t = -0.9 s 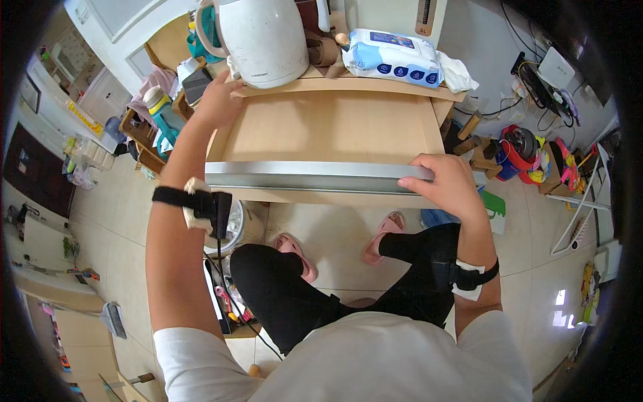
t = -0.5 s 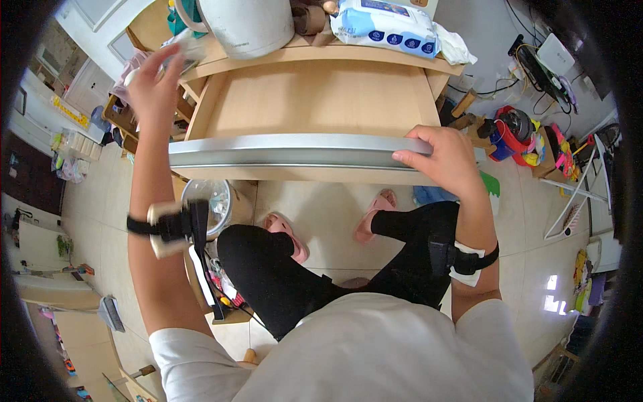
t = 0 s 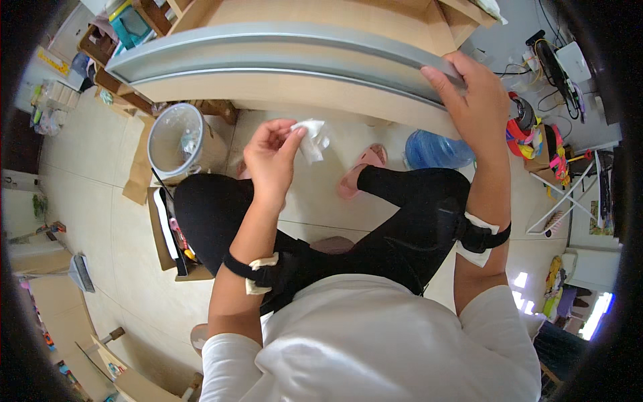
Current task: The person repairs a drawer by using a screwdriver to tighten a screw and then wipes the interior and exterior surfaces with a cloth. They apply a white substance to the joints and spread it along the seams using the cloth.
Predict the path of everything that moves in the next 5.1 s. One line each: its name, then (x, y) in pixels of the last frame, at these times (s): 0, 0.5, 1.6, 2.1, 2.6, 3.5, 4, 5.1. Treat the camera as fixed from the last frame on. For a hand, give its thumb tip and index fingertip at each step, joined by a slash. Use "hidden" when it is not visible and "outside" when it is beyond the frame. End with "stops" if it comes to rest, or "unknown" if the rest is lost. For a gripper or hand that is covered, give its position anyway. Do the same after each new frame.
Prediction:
small white cloth wipe: (312, 139) (330, 112) (331, 110) (321, 107) (329, 109) (316, 99) (359, 113) (420, 119)
left hand: (301, 129)/(291, 121) (319, 104)/(312, 104) (315, 98)/(311, 102) (306, 95)/(300, 98) (317, 98)/(310, 102) (294, 90)/(290, 94) (344, 102)/(335, 109) (408, 108)/(400, 111)
right hand: (424, 72)/(447, 68) (430, 69)/(450, 62) (410, 97)/(425, 49) (411, 93)/(427, 49) (411, 92)/(426, 50) (426, 99)/(428, 52) (460, 107)/(448, 63) (491, 123)/(494, 85)

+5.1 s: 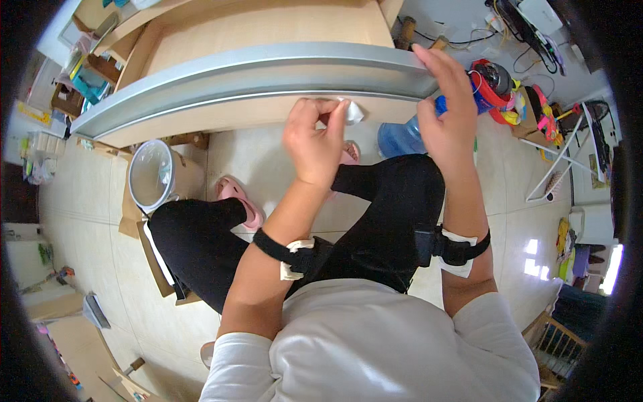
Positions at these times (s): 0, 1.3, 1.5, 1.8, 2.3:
small white cloth wipe: (353, 112) (266, 127) (212, 135) (278, 124) (270, 119)
left hand: (336, 104)/(328, 110) (246, 121)/(245, 127) (199, 126)/(201, 132) (262, 118)/(259, 126) (248, 115)/(245, 123)

